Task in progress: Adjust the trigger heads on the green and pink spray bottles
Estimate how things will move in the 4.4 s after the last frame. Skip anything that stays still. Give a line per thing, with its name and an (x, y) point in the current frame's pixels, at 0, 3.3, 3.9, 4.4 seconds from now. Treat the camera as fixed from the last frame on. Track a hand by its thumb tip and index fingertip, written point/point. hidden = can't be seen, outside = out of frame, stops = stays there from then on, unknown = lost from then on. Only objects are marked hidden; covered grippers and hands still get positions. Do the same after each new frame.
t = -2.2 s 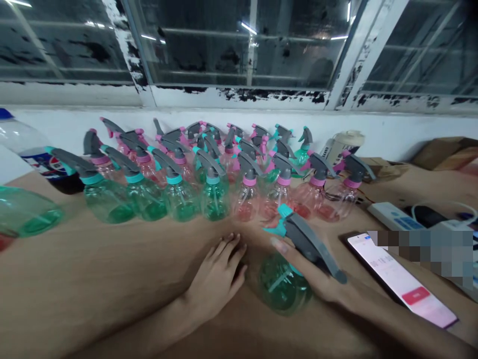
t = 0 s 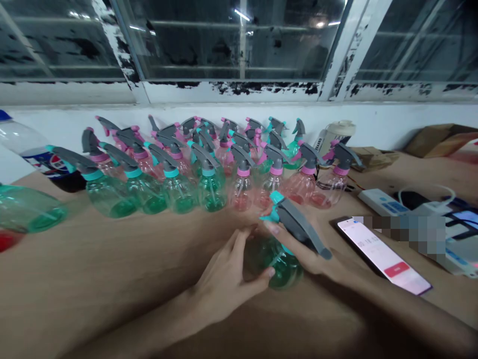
green spray bottle with grey and teal trigger: (280, 261) (77, 202) stops
green spray bottle with grey and teal trigger: (113, 194) (91, 240) (253, 288) (284, 271)
left hand: (266, 271)/(260, 231) (106, 234)/(77, 235) (273, 308)/(241, 270) (297, 309)/(273, 251)
right hand: (268, 226)/(268, 225) (248, 264)/(242, 262) (245, 279)/(244, 222) (282, 235)/(285, 227)

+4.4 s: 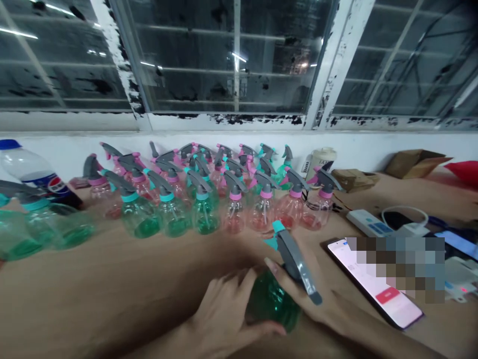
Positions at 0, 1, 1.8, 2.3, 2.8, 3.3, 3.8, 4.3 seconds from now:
green spray bottle with grey and teal trigger: (275, 299) (269, 276) stops
left hand: (290, 343)/(267, 276) (231, 287)/(230, 260) stops
right hand: (272, 260)/(275, 252) (269, 249)/(263, 247) (261, 249)/(260, 242) (260, 250)/(261, 241) (260, 248)/(254, 237) (261, 247)/(264, 253) (259, 249)/(264, 252) (261, 246)/(260, 249)

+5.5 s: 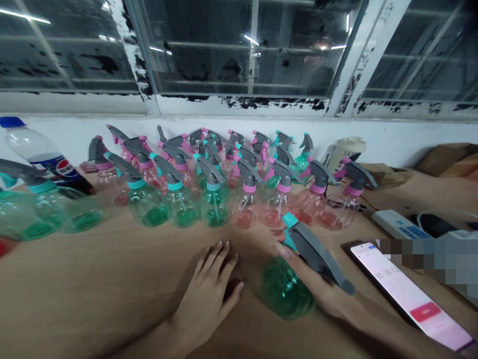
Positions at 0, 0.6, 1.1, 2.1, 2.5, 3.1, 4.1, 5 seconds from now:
green spray bottle with grey and teal trigger: hidden (287, 289) (293, 291) (286, 294) (287, 300) (275, 316) (104, 270) (108, 210)
left hand: (239, 282)/(239, 256) (239, 283)/(238, 257) (240, 282)/(238, 256) (238, 282)/(239, 258) (245, 299)/(252, 271) (279, 358)/(265, 274) (108, 276)/(85, 257) (115, 210)/(85, 194)

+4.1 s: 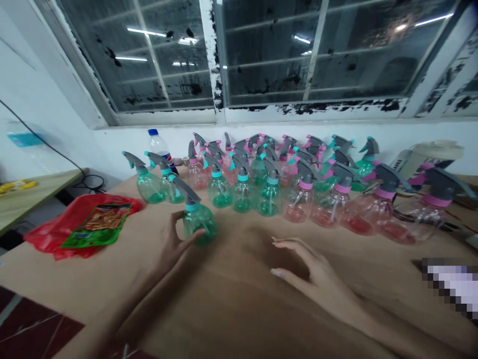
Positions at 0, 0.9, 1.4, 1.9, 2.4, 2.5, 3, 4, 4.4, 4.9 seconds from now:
green spray bottle with grey and teal trigger: (199, 223) (194, 187) stops
green spray bottle with grey and teal trigger: (220, 191) (220, 191) (219, 190) (216, 205) (288, 260) (311, 271) (340, 278) (327, 256) stops
left hand: (202, 227)/(189, 213) (199, 188)/(183, 174) (225, 188)/(205, 183) (220, 207)/(205, 203) (301, 279)/(273, 251) (330, 299)/(290, 255) (309, 281)/(300, 261) (272, 250)/(276, 235) stops
right hand: (278, 272)/(276, 248) (344, 312)/(336, 314) (334, 306)/(325, 304) (321, 289)/(314, 281) (290, 259)/(298, 206) (305, 247)/(311, 214) (335, 240)/(334, 234) (314, 226)/(315, 225) (318, 229)/(316, 222) (319, 229)/(310, 219)

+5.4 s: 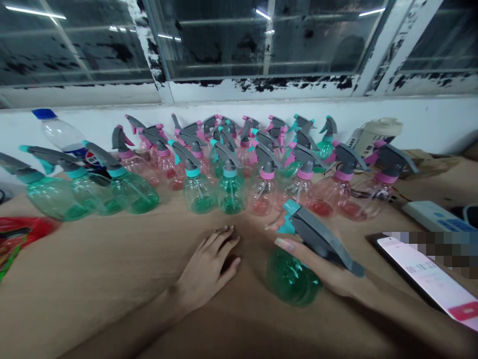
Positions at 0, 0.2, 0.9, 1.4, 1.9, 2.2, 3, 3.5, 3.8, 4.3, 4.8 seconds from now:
green spray bottle with grey and teal trigger: (294, 275) (295, 277) (294, 276) (295, 280) (295, 262) (295, 260) (296, 284) (294, 286) (293, 287) (291, 289) (302, 306)
left hand: (236, 259)/(240, 239) (237, 258)/(240, 238) (236, 259)/(240, 240) (237, 260)/(239, 239) (237, 260)/(240, 241) (237, 260)/(240, 240) (236, 260)/(239, 240) (235, 259)/(239, 242) (234, 259)/(238, 243) (233, 256)/(238, 247) (255, 288)/(252, 259)
right hand: (277, 240)/(275, 234) (279, 240)/(281, 243) (280, 243)/(272, 225) (277, 244)/(277, 238) (282, 224)/(277, 213) (282, 222)/(283, 196) (279, 244)/(281, 241) unknown

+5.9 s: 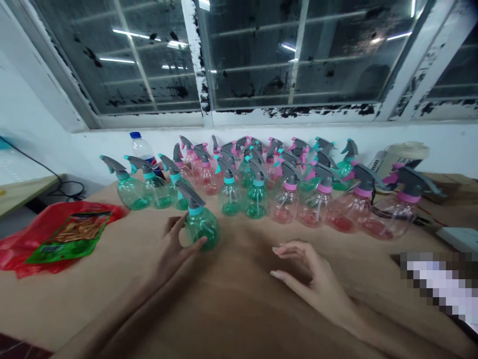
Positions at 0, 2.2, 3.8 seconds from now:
green spray bottle with grey and teal trigger: (202, 227) (210, 190) (210, 190)
green spray bottle with grey and teal trigger: (231, 198) (237, 223) (318, 251)
left hand: (202, 234)/(192, 215) (243, 238)/(228, 220) (280, 281)/(276, 245)
right hand: (278, 273)/(282, 253) (304, 284)/(306, 259) (315, 222)/(314, 224)

